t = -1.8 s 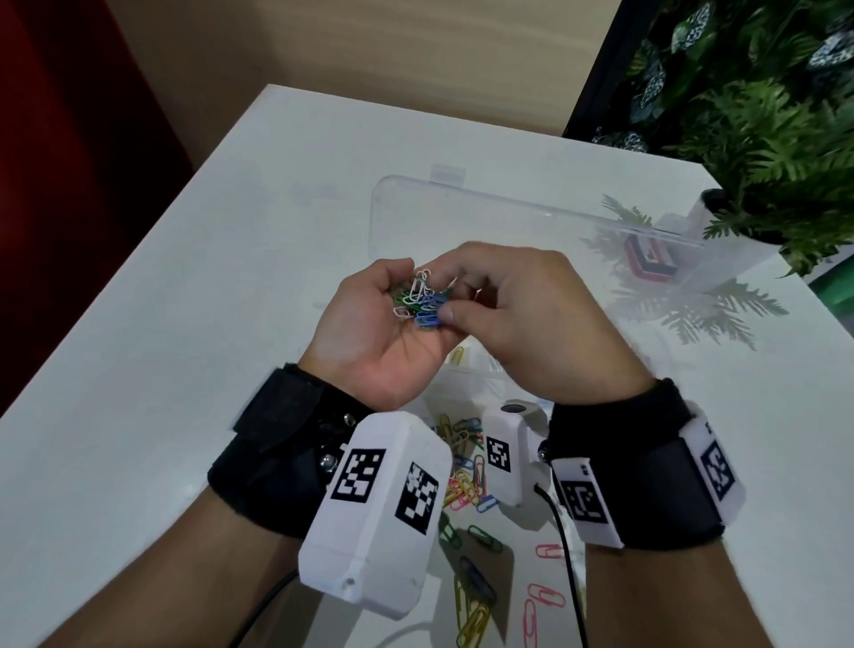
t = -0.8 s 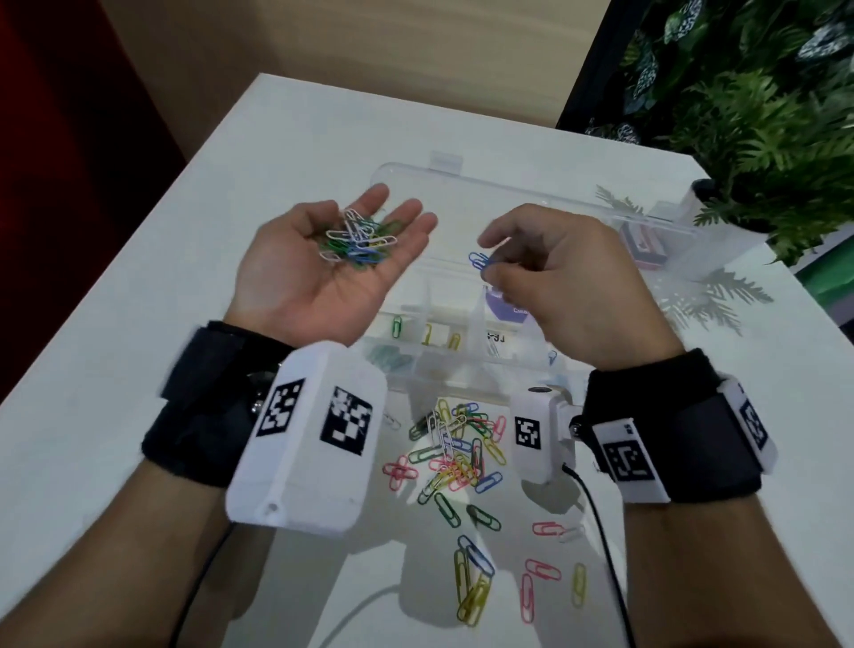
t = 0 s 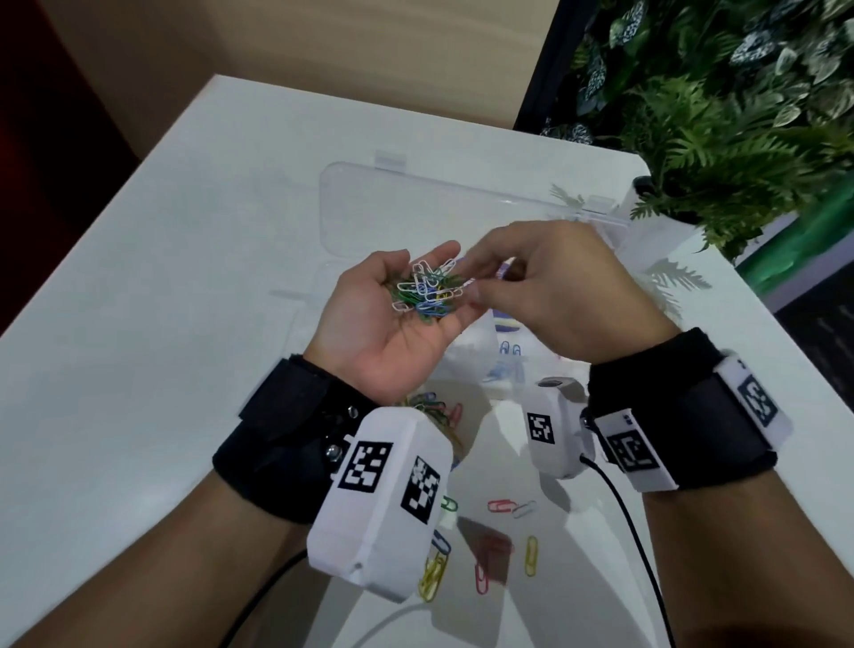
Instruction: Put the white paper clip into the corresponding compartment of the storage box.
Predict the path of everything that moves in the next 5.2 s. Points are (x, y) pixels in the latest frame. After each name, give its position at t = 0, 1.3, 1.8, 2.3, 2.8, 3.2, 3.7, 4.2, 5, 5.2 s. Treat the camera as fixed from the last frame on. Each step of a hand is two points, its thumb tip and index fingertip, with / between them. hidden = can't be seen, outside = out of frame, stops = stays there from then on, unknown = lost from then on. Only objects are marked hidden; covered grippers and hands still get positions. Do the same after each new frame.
bunch of green, blue and white paper clips: (427, 291) (428, 290) (387, 298) (376, 284) (377, 287) (373, 289) (343, 287) (263, 295) (299, 310) (302, 312)
left hand: (420, 252)/(469, 241) (422, 251)/(473, 240) (399, 253)/(436, 237) (385, 249)/(431, 234) (374, 240)/(439, 241) (364, 234)/(413, 237) (326, 240)/(395, 240) (234, 243)/(304, 233) (301, 277)/(328, 275) (309, 275)/(326, 272)
right hand: (467, 286)/(457, 276) (486, 248)/(457, 238) (443, 275)/(423, 269) (416, 273)/(415, 264) (409, 246)/(410, 251) (381, 236)/(387, 241) (384, 257)/(357, 255) (354, 280)/(343, 283) (307, 315)/(305, 309) (318, 300)/(316, 304)

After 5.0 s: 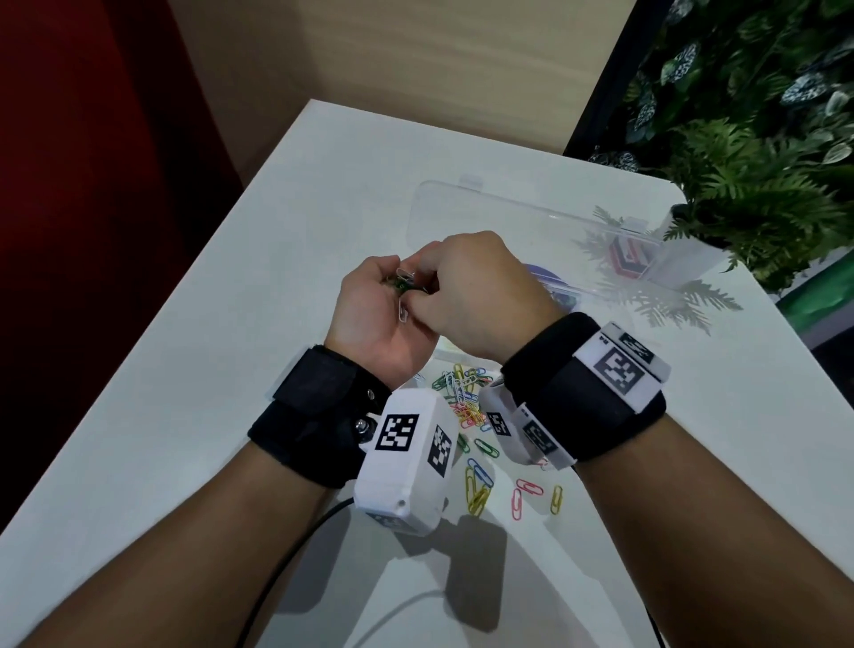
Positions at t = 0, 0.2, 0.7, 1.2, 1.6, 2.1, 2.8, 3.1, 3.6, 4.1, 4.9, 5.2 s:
bunch of green, blue and white paper clips: (404, 285) (403, 287) (411, 292) (365, 291) (388, 300) (405, 298) (425, 298) (439, 296) (437, 309) (462, 319) (475, 328) (477, 327)
white paper clip: hidden hidden hidden (375, 268) (401, 278) (422, 277) (436, 276) (466, 274) hidden hidden hidden hidden
yellow paper clip: hidden hidden hidden hidden hidden hidden hidden hidden hidden (474, 322) (489, 333) (491, 333)
left hand: (404, 263)/(432, 260) (408, 262)/(425, 260) (395, 259)/(438, 246) (352, 260)/(395, 248) (380, 267)/(428, 261) (401, 262)/(443, 262) (427, 263)/(465, 271) (444, 262)/(492, 269) (441, 275)/(482, 274) (464, 281)/(525, 288) (483, 293)/(509, 296) (481, 292)/(507, 301)
right hand: (410, 289)/(404, 286) (417, 279)/(411, 284) (435, 243)/(433, 249) (431, 263)/(424, 255) (415, 285)/(413, 285) (436, 261)/(431, 261) (442, 269)/(438, 271) (472, 251)/(476, 259) (512, 291)/(523, 305) (488, 305)/(473, 297) (501, 312)/(492, 296) (518, 306)/(508, 295)

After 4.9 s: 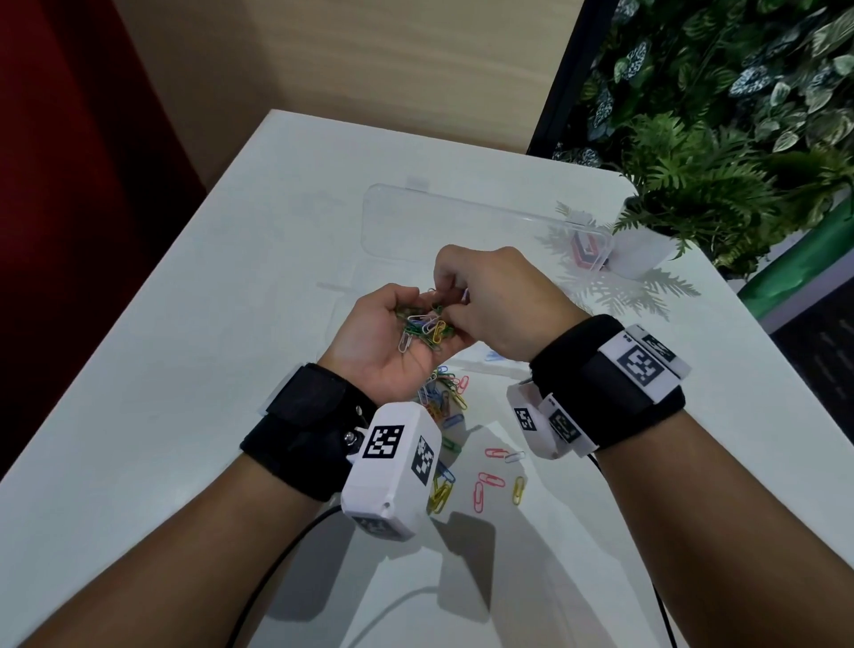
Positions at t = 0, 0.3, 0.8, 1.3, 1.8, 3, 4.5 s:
bunch of green, blue and white paper clips: (423, 326) (424, 324) (408, 323) (412, 332) (388, 326) (357, 314) (378, 279)
yellow paper clip: (438, 330) (437, 330) (424, 329) hidden hidden (374, 314) (425, 316)
white paper clip: hidden hidden hidden hidden hidden (357, 279) (382, 248)
left hand: (430, 291)/(453, 293) (428, 290)/(449, 298) (409, 281)/(448, 293) (396, 274)/(448, 282) (382, 266)/(427, 270) (350, 269)/(387, 271) (369, 236)/(411, 232)
right hand: (450, 309)/(439, 293) (464, 302)/(452, 292) (423, 338)/(425, 328) (397, 287)/(390, 294) (375, 291)/(369, 299) (383, 310)/(362, 300) (397, 270)/(388, 260)

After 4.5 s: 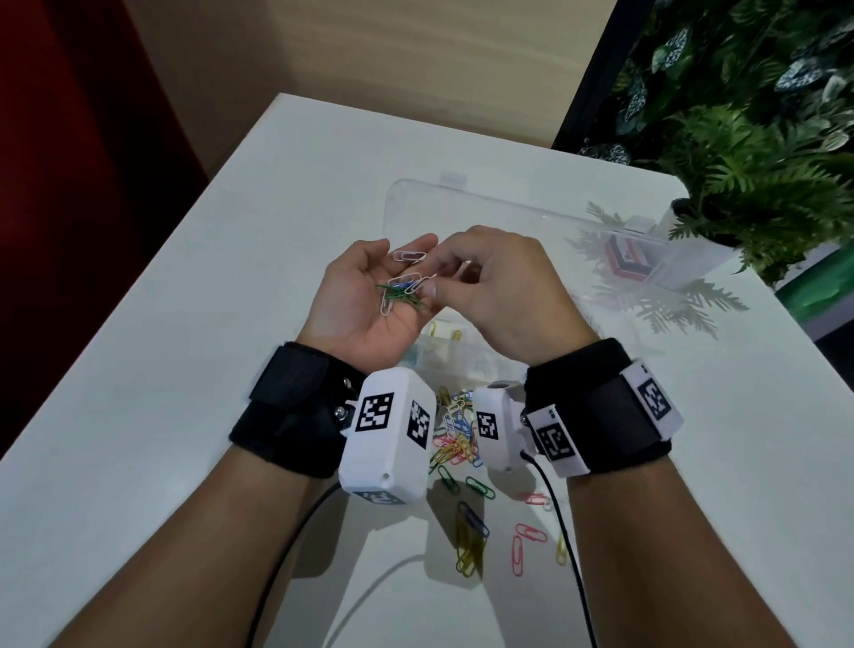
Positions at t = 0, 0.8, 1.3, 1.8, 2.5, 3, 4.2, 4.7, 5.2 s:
bunch of green, blue and white paper clips: (402, 291) (421, 308) (423, 311) (426, 315) (435, 321) (410, 304) (428, 304) (433, 304) (449, 295)
white paper clip: (408, 255) (440, 277) (447, 282) (451, 282) (457, 289) (507, 300) hidden hidden hidden
white paper clip: (387, 305) (403, 315) (408, 317) (411, 320) (420, 326) (397, 312) (475, 280) hidden hidden
left hand: (394, 241)/(442, 237) (429, 261)/(480, 268) (432, 262)/(492, 281) (430, 258)/(477, 274) (437, 260)/(489, 280) (411, 249)/(460, 259) (407, 249)/(462, 257) (411, 247)/(473, 259) (421, 259)/(478, 272)
right hand: (427, 283)/(416, 270) (463, 272)/(463, 270) (454, 281)/(455, 285) (454, 282)/(452, 270) (454, 290)/(454, 298) (503, 306)/(516, 319) (490, 274)/(489, 290) (448, 306)/(443, 291) (447, 299)/(424, 286)

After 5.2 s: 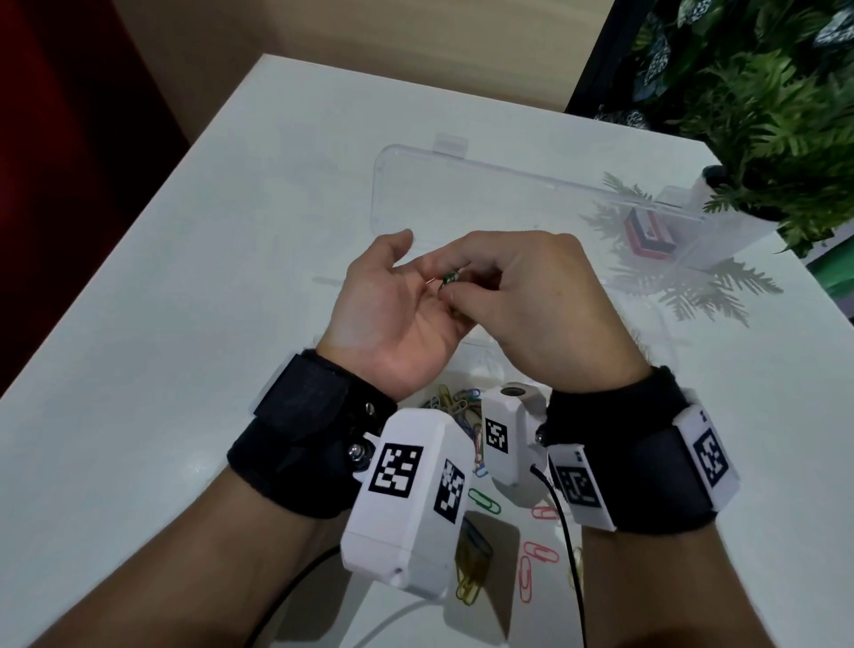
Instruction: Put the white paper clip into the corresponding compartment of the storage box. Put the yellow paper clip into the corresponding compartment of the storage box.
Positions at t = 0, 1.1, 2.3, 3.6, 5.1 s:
bunch of green, blue and white paper clips: (450, 279) (390, 312) stops
bunch of mostly yellow paper clips: (459, 408) (459, 408) (459, 408) (422, 414) (435, 298)
left hand: (417, 237)/(484, 251) (332, 214)/(364, 184) (484, 339)/(483, 316) (414, 442)/(418, 372) (430, 246)/(486, 233)
right hand: (447, 284)/(420, 269) (406, 234)/(402, 234) (569, 383)/(579, 353) (433, 451)/(424, 417) (478, 268)/(459, 253)

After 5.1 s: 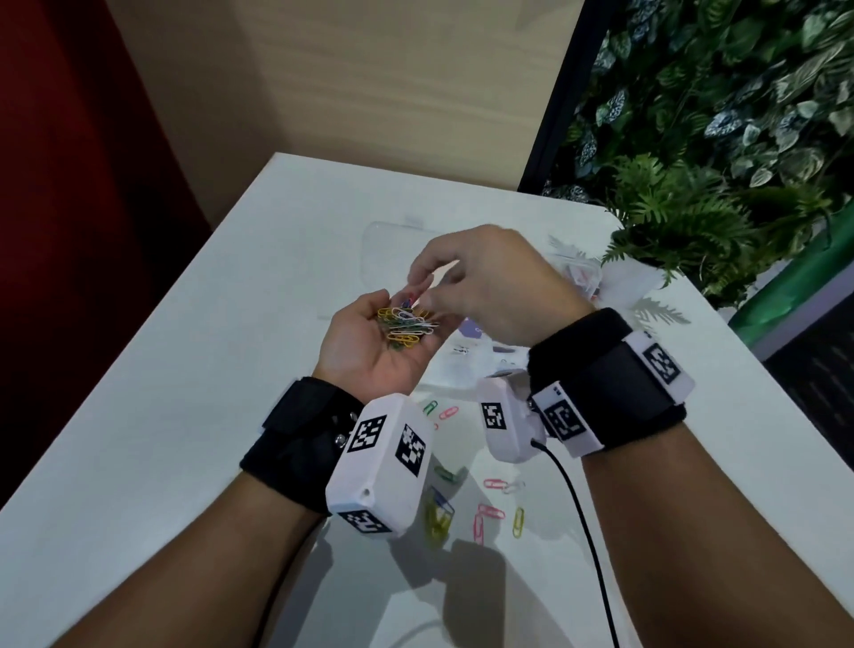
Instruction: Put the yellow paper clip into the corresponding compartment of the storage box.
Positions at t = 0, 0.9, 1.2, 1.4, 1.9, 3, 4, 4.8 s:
bunch of mostly yellow paper clips: (404, 325) (374, 292) (381, 299) (397, 308) (405, 314) (354, 285) (403, 310) (407, 318)
white paper clip: (422, 318) (441, 275) hidden hidden hidden hidden hidden hidden
green paper clip: hidden hidden hidden hidden (416, 308) (432, 289) hidden hidden
white paper clip: hidden hidden hidden hidden hidden (376, 269) (425, 293) hidden
left hand: (397, 287)/(431, 277) (369, 259)/(406, 245) (375, 266)/(413, 253) (391, 275)/(428, 264) (397, 281)/(432, 268) (351, 255)/(382, 241) (397, 279)/(432, 270) (398, 288)/(430, 278)
right hand: (424, 297)/(412, 289) (449, 276)/(449, 281) (478, 312)/(473, 318) (448, 295)/(446, 298) (422, 300)/(421, 303) (446, 283)/(437, 288) (433, 292)/(429, 292) (421, 322)/(420, 329)

